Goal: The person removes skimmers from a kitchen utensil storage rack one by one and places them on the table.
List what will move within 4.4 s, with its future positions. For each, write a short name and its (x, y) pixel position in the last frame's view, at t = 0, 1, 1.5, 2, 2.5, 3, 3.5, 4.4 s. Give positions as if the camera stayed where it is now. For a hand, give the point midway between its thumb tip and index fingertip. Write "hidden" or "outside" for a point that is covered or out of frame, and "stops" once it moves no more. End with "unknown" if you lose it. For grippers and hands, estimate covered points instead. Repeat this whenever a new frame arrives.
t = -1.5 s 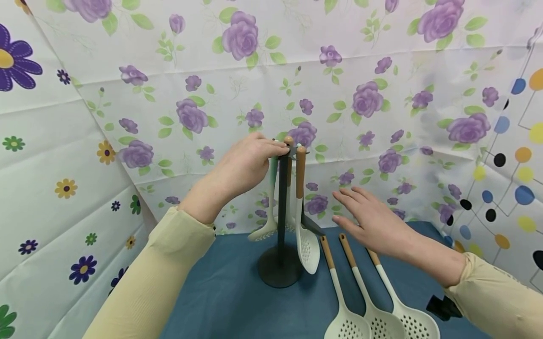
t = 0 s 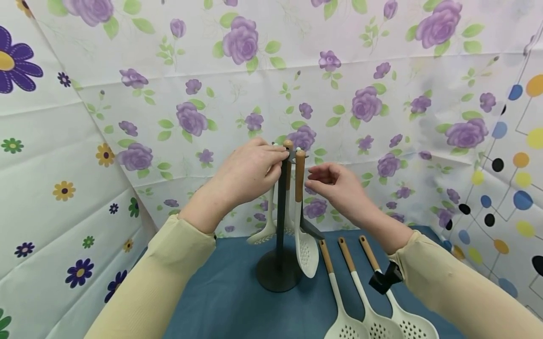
white skimmer with wooden handle: (299, 228) (297, 226) (296, 226) (295, 230) (297, 231) (299, 230) (303, 229) (317, 230)
right hand: (303, 177) (292, 178) (292, 176) (290, 174) (291, 174) (294, 172) (298, 172) (313, 175)

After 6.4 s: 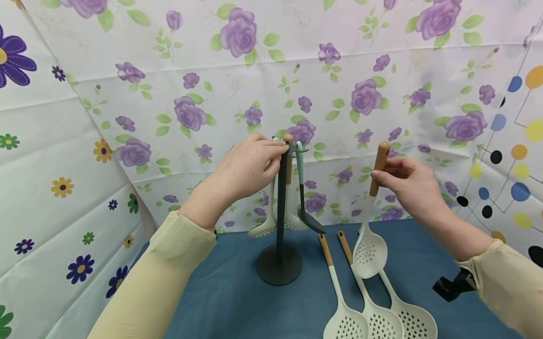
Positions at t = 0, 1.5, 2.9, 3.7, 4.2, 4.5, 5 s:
white skimmer with wooden handle: (366, 221) (413, 222) (431, 243) (435, 258) (436, 266) (433, 269) (427, 272)
right hand: (370, 169) (412, 167) (408, 184) (402, 200) (401, 210) (399, 213) (394, 220)

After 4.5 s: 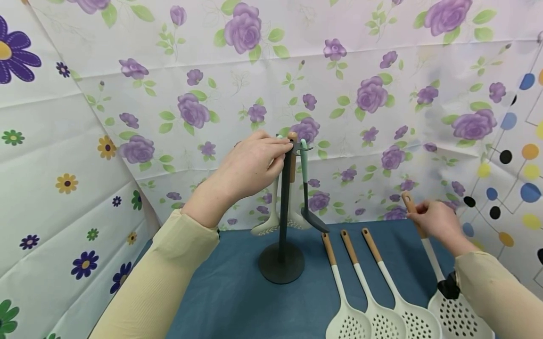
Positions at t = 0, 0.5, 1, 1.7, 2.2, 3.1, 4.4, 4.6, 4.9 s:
white skimmer with wooden handle: (439, 270) (431, 273) (429, 274) (424, 276) (419, 278) (414, 279) stops
right hand: (404, 213) (399, 220) (396, 223) (394, 230) (390, 239) (388, 243) stops

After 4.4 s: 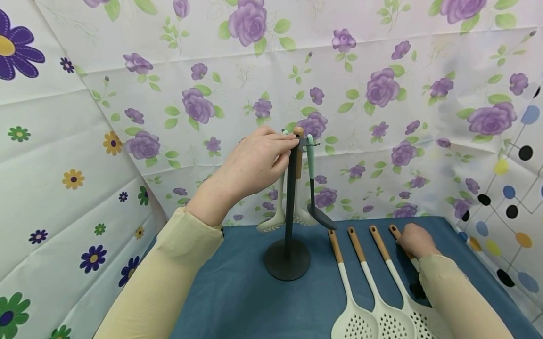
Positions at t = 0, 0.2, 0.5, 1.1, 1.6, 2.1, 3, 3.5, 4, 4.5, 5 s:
white skimmer with wooden handle: (422, 282) (422, 282) (424, 283) (444, 315) stops
black skimmer with mint-green handle: (312, 193) (312, 193) (312, 193) (312, 193) (312, 193) (312, 193) (312, 193) (312, 193) (312, 193) (321, 212) (318, 210)
right hand: (395, 243) (394, 244) (393, 242) (398, 222) (391, 209) (379, 195) (344, 182) (331, 174) (319, 167) (310, 166) (306, 165)

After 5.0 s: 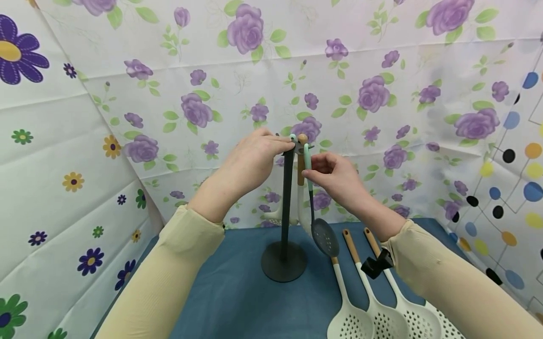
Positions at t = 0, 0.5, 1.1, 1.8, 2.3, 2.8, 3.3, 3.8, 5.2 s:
black skimmer with mint-green handle: (312, 207) (304, 205) (308, 207) (308, 210) (309, 210) (310, 209) (317, 210) (322, 211) (335, 217)
right hand: (302, 167) (300, 166) (300, 165) (301, 166) (302, 164) (305, 162) (311, 162) (320, 163) (333, 168)

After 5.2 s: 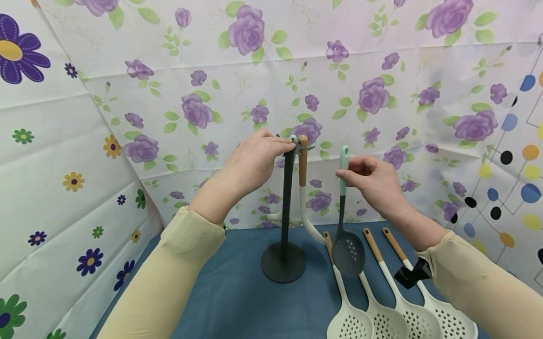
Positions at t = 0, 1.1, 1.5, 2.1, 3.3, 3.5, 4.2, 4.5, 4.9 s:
black skimmer with mint-green handle: (341, 218) (363, 218) (373, 219) (394, 222) (436, 228) (441, 228) (458, 231) (462, 237) (466, 251)
right hand: (334, 169) (356, 170) (368, 171) (391, 172) (434, 177) (439, 178) (454, 183) (453, 189) (449, 201)

